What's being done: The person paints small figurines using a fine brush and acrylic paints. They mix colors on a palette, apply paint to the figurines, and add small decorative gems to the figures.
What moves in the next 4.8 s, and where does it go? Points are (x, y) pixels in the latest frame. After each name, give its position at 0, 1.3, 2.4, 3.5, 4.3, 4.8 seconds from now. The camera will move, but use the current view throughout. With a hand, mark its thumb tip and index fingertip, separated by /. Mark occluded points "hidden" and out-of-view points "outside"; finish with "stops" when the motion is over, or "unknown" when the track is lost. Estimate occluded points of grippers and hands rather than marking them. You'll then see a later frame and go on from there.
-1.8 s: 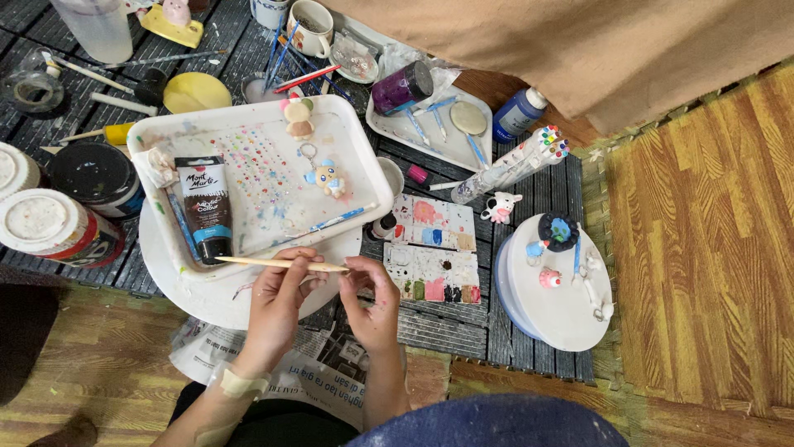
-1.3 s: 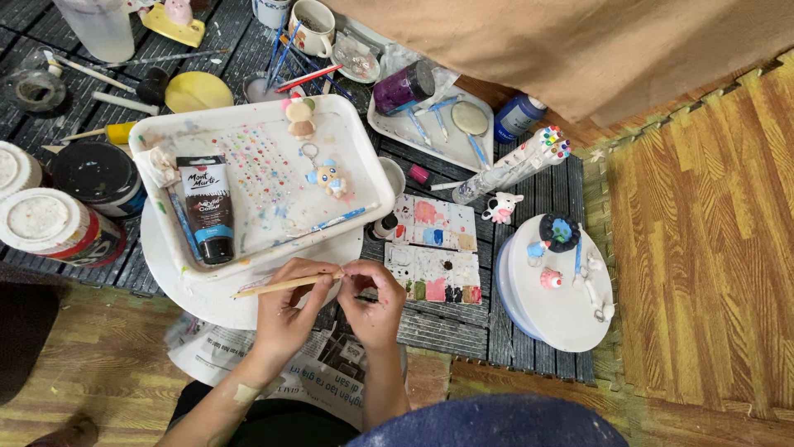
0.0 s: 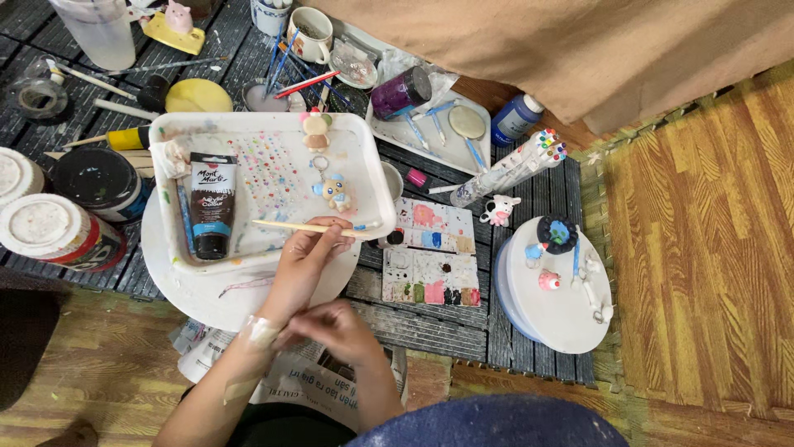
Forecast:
wooden sculpting stick: (308, 227) (359, 256) (346, 288) (374, 330) hidden hidden
large paint-speckled white tray: (269, 187) (273, 184) (273, 184) (310, 196) (295, 183) (293, 194)
small bottle with black cap: (391, 238) (391, 238) (429, 242) (502, 302) (502, 309) (502, 309)
tan figurine keychain with red, green and pink hat: (315, 129) (315, 129) (315, 129) (315, 129) (315, 129) (375, 156)
left hand: (333, 231)/(343, 224) (365, 278)/(370, 263) (355, 309)/(340, 301) (364, 343)/(355, 334) (346, 307)/(359, 275) (368, 324)/(363, 288)
right hand: (299, 322)/(289, 333) (283, 345)/(276, 331) (438, 244)/(445, 235) (512, 298)/(522, 297) (452, 276)/(474, 258) (355, 171)/(385, 156)

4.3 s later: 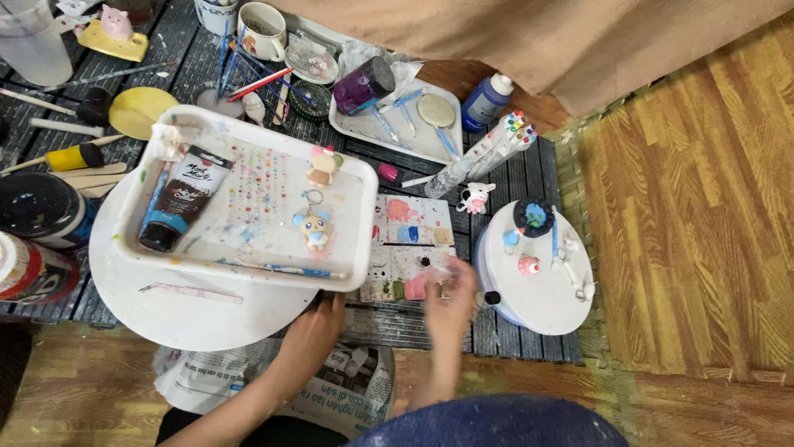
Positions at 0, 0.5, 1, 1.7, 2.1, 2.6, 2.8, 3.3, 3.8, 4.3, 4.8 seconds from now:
large paint-speckled white tray: (248, 199) (247, 211) (247, 211) (247, 211) (247, 211) (247, 211) (247, 211) (247, 211) (247, 211) (252, 212) (260, 214)
tan figurine keychain with red, green and pink hat: (324, 165) (323, 166) (329, 177) (293, 256) (263, 272) (272, 283) (279, 288) (281, 289) (306, 281) (371, 247) (360, 231)
left hand: (323, 319)/(333, 284) (347, 333)/(338, 297) (340, 359)/(343, 317) (309, 293)/(295, 237) (283, 286)/(293, 258) (291, 292)/(303, 268) (295, 295)/(306, 277) (297, 294)/(306, 276) (319, 304)/(315, 257) (307, 297)/(310, 266) (298, 308)/(301, 279)
right hand: (428, 276)/(448, 255) (318, 177)/(348, 158) (333, 188)/(347, 162) (309, 258)/(324, 238) (317, 269)/(320, 252) (335, 251)/(328, 246) (344, 247)/(339, 250) (350, 245)/(345, 249) (369, 241)/(362, 245) (411, 212)/(390, 212) (360, 180)/(349, 185)

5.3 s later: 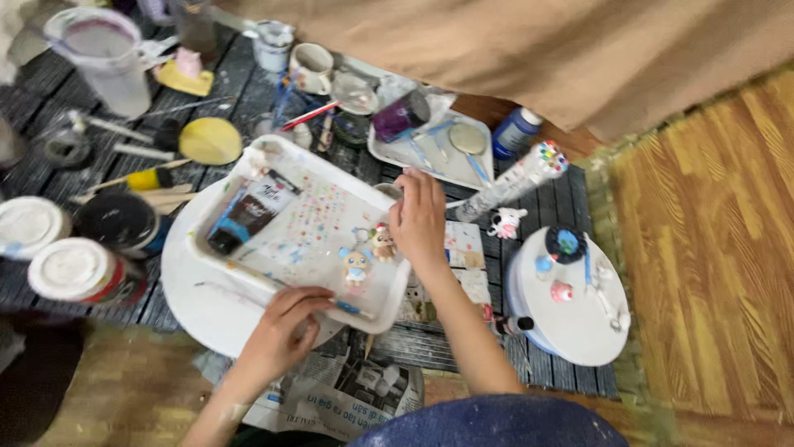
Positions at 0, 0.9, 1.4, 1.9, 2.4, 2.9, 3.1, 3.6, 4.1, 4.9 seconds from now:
tan figurine keychain with red, green and pink hat: (382, 242) (375, 236) (375, 236) (375, 236) (372, 218) stops
blue-eared figurine keychain: (356, 263) (343, 236) (342, 207) (342, 207) (342, 207) (342, 207) (342, 207) (342, 207) (339, 197) (334, 190)
left hand: (316, 322)/(331, 301) (304, 280)/(286, 254) stops
right hand: (397, 202)/(396, 186) (359, 206)/(359, 195) (382, 201)/(384, 192) (382, 204)/(384, 198) (373, 187)/(370, 174) (364, 174)/(365, 170) (364, 176)/(366, 169) (355, 191)/(357, 190) (353, 185)/(356, 183) (370, 190)/(368, 191)

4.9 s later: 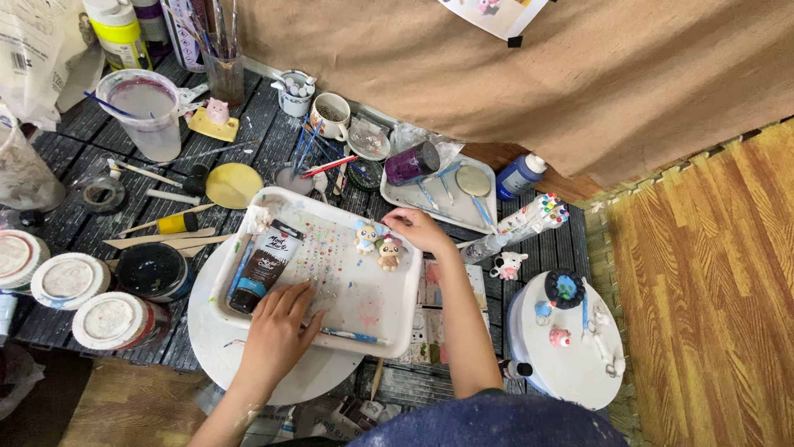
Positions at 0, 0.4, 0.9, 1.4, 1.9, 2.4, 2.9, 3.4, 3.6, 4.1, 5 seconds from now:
tan figurine keychain with red, green and pink hat: (388, 252) (389, 253) (394, 244) (394, 240) (392, 242) (391, 242) (394, 246) (373, 282) (368, 287) (365, 297) (373, 301)
left hand: (319, 315)/(309, 289) (319, 315)/(309, 289) (320, 314)/(308, 291) (320, 314)/(309, 291) (318, 316)/(308, 294) (316, 318)/(307, 296) (322, 321)/(319, 296) (391, 298)/(389, 268) (382, 297)/(379, 273) (378, 306)/(374, 277) (374, 317)/(377, 286)
right hand: (386, 223)/(384, 224) (394, 229)/(398, 228) (403, 220)/(407, 214) (405, 217)/(408, 211) (405, 224)/(397, 219) (400, 224)/(396, 213) (404, 237)/(406, 233) (399, 278)/(415, 276) (397, 285)/(415, 283) (390, 294)/(406, 286) (387, 297)/(399, 292)

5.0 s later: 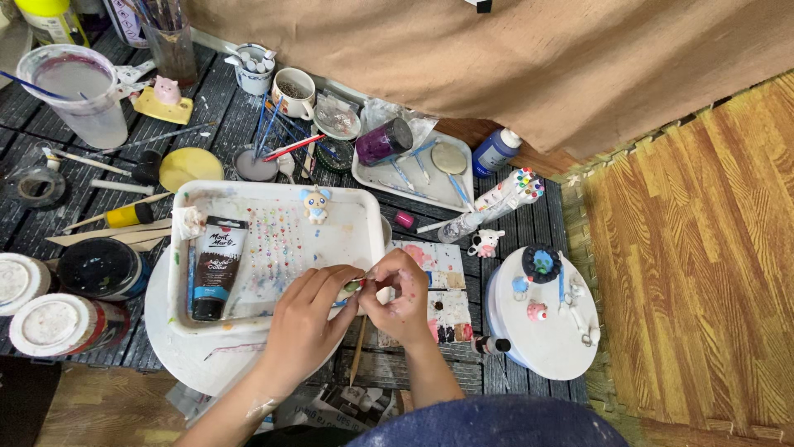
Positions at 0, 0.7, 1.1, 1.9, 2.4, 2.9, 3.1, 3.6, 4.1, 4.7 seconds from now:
tan figurine keychain with red, green and pink hat: (352, 287) (349, 289) (338, 287) (336, 286) (338, 291) (335, 297) (338, 297) (337, 293) (343, 298) (336, 289)
right hand: (366, 281)/(378, 276) (372, 284)/(384, 282) (371, 282)/(384, 278) (372, 279)/(372, 276) (363, 283)/(367, 277) (364, 286)/(365, 285) (368, 286)/(367, 285) (358, 286)/(364, 279) stops

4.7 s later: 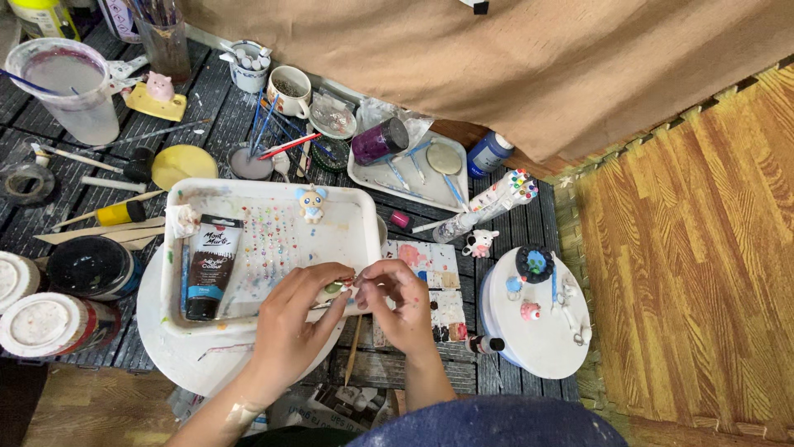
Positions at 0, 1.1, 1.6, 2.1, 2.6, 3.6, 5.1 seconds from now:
left hand: (344, 297)/(342, 270) (353, 308)/(353, 286) (346, 300)/(345, 276) (344, 299)/(345, 272) (341, 298)/(336, 257) (340, 300)/(312, 244) (334, 297)/(314, 247)
right hand: (368, 284)/(369, 278) (365, 297)/(375, 290) (362, 288)/(366, 279) (359, 285)/(364, 278) (358, 281)/(356, 276) (356, 281)/(358, 277) (347, 280)/(351, 277)

